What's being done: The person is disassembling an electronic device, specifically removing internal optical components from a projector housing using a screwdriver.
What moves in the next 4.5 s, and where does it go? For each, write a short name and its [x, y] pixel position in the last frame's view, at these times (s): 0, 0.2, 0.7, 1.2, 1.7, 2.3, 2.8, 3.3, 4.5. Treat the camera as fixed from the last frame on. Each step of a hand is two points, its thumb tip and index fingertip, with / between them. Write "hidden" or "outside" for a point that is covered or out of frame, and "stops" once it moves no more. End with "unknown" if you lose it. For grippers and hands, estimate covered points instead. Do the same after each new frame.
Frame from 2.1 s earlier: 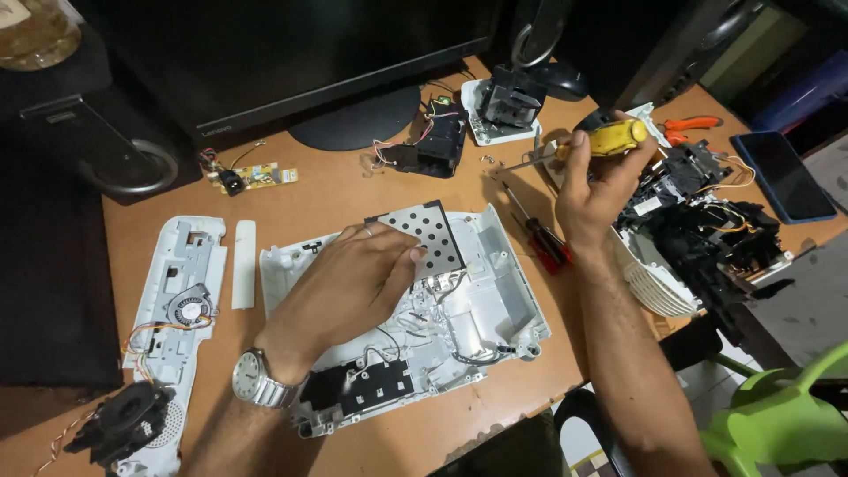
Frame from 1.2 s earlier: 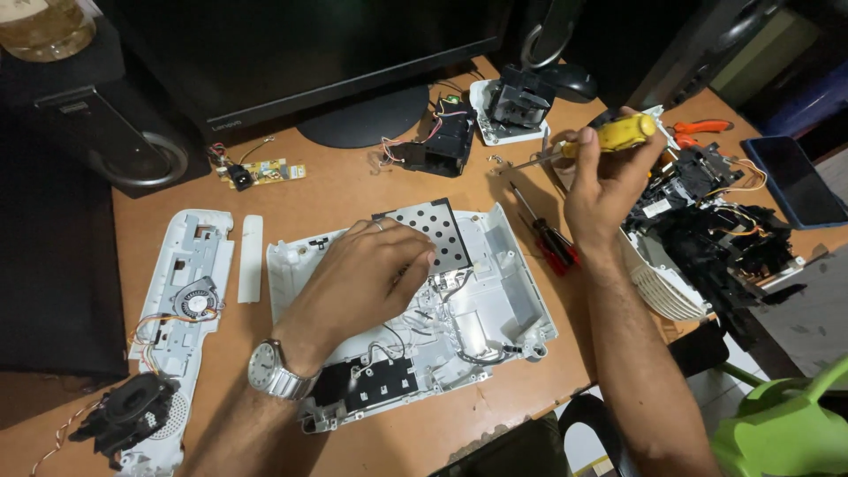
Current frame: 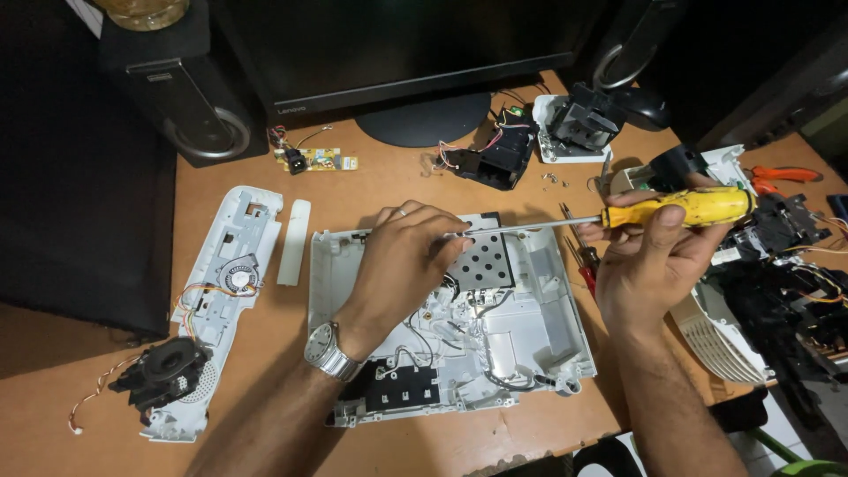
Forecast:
yellow-handled screwdriver: [636, 213] [634, 213] [629, 216] [659, 211] [635, 210] [637, 206] [701, 217] [632, 247] [611, 309]
left hand: [469, 244]/[467, 234] [466, 239]/[468, 235] [467, 245]/[453, 255] [473, 259]/[473, 260] [489, 299]/[488, 294] [454, 279]/[457, 283] [429, 250]/[439, 238] [356, 333]/[349, 313] [423, 334]/[402, 319]
right hand: [674, 208]/[691, 182] [673, 209]/[690, 181] [658, 220]/[690, 170] [559, 236]/[556, 219] [542, 258]/[552, 247] [549, 254]/[561, 241] [618, 193]/[618, 191] [590, 197]/[582, 181] [563, 280]/[575, 252]

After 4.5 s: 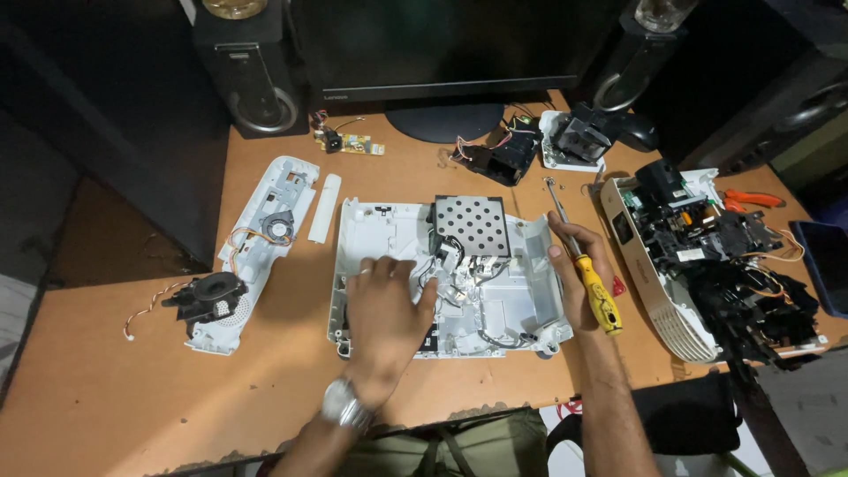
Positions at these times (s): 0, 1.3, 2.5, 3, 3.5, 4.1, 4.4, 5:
yellow-handled screwdriver: [587, 272] [586, 273] [587, 278] [587, 279] [587, 277] [590, 279] [595, 277] [583, 255]
left hand: [432, 281]/[415, 269] [438, 276]/[441, 268] [431, 281]/[441, 266] [438, 282]/[437, 271] [433, 278]/[443, 265] [433, 280]/[443, 276] [439, 281]/[443, 281] [337, 332]/[308, 313]

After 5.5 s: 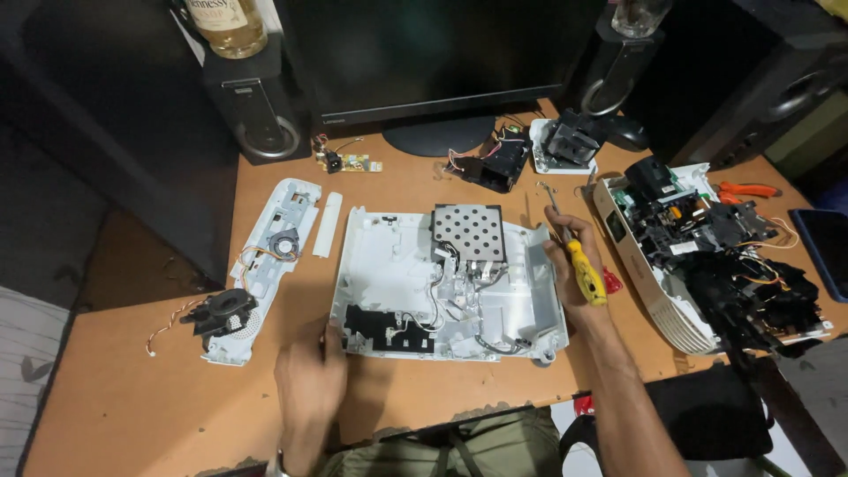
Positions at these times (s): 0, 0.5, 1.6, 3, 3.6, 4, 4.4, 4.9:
yellow-handled screwdriver: [578, 258] [613, 337] [615, 331] [580, 380] [551, 389] [564, 384] [660, 343] [619, 258]
left hand: [330, 325]/[336, 321] [331, 253]/[334, 275] [359, 301]/[327, 285] [376, 231]/[417, 243] [380, 207]/[387, 213] [381, 204]/[388, 213] [476, 282]/[451, 223] [496, 301]/[468, 227]
right hand: [549, 239]/[555, 221] [571, 302]/[599, 282] [581, 297]/[586, 276] [542, 342]/[562, 322] [517, 353]/[535, 335] [543, 346]/[547, 327] [594, 310]/[587, 295] [561, 264]/[552, 275]

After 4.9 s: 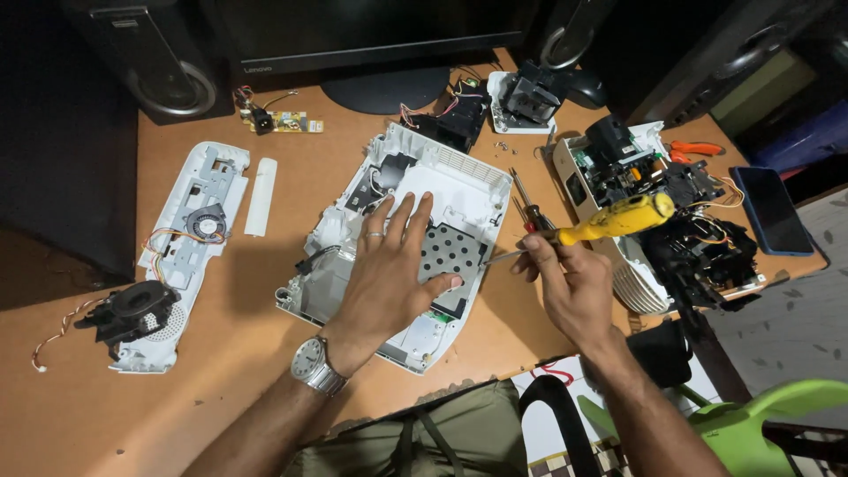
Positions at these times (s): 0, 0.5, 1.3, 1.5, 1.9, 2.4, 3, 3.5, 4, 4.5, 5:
yellow-handled screwdriver: [590, 229] [577, 221] [541, 193] [533, 196] [531, 194] [540, 202] [533, 197] [535, 192] [620, 158] [588, 163] [609, 176]
left hand: [459, 280]/[426, 199] [457, 279]/[425, 201] [529, 217]/[535, 182] [516, 209]/[547, 176] [562, 221]/[561, 179] [537, 225]/[493, 239] [470, 276]/[476, 247] [468, 273]/[475, 246] [475, 276]/[476, 248] [477, 272]/[484, 242] [465, 200]/[459, 176]
right hand: [529, 237]/[518, 249] [516, 235]/[508, 251] [497, 240]/[512, 238] [496, 248]/[496, 253] [484, 244]/[499, 248] [555, 211]/[523, 183] [512, 216]/[560, 193] [501, 218]/[535, 183] [609, 148]/[638, 143] [576, 155]/[598, 150] [617, 164]/[648, 158]

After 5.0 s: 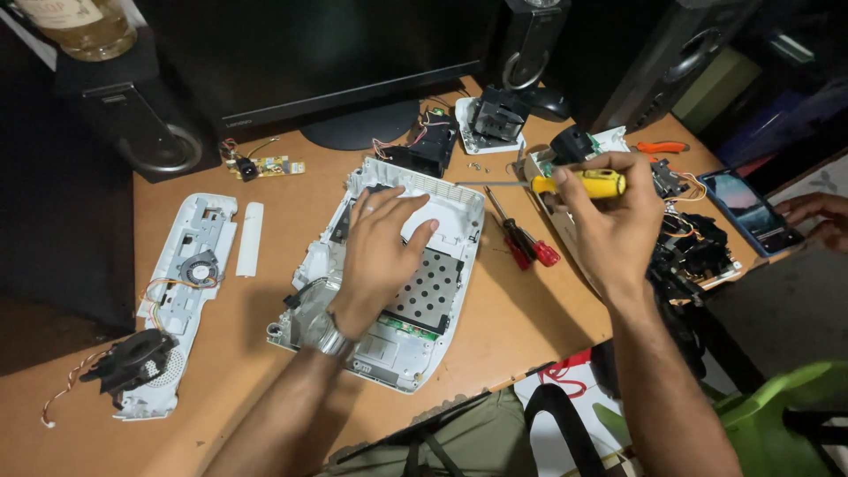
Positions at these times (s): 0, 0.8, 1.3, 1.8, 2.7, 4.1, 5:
yellow-handled screwdriver: [556, 184] [549, 217] [548, 215] [571, 184] [501, 254] [463, 270] [463, 279]
left hand: [433, 220]/[426, 198] [425, 216]/[427, 212] [419, 224]/[423, 220] [459, 266]/[458, 253] [455, 307]/[453, 307] stops
right hand: [561, 173]/[588, 164] [563, 203]/[594, 191] [565, 203]/[600, 185] [564, 158]/[656, 106] [481, 250]/[520, 201] [469, 280]/[457, 231] [465, 299]/[475, 270]

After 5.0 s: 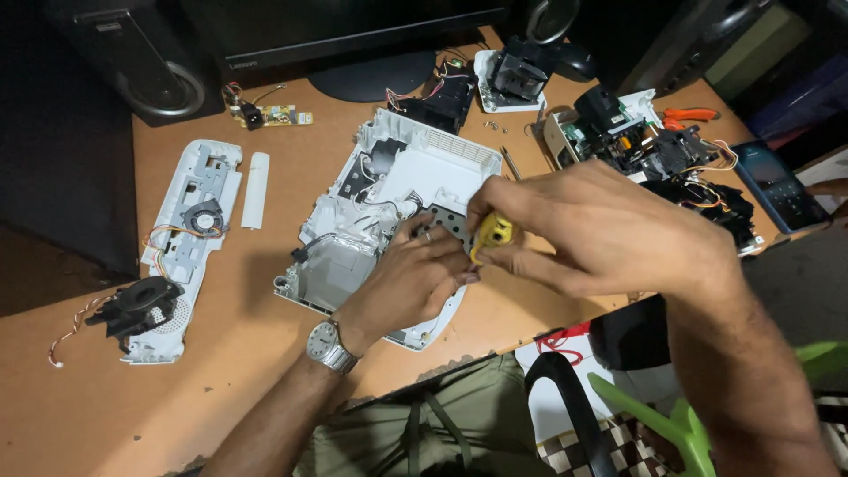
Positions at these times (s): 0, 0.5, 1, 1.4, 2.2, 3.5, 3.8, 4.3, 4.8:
yellow-handled screwdriver: [489, 236] [505, 237] [506, 231] [514, 238] [512, 233] [523, 224] [513, 220] [502, 209] [502, 209]
left hand: [472, 275]/[470, 274] [455, 271]/[469, 273] [460, 269]/[471, 267] [463, 271]/[468, 270] [454, 270]/[470, 272] [298, 169]/[322, 168] [300, 177]/[311, 172] [314, 195]/[321, 176] [313, 192]/[322, 174]
right hand: [490, 257]/[502, 227] [484, 276]/[548, 216] [487, 241]/[521, 216] [488, 258]/[538, 219] [481, 246]/[549, 222] [518, 237]/[522, 216] [510, 239]/[510, 220] [496, 248]/[503, 223] [487, 241]/[489, 223]

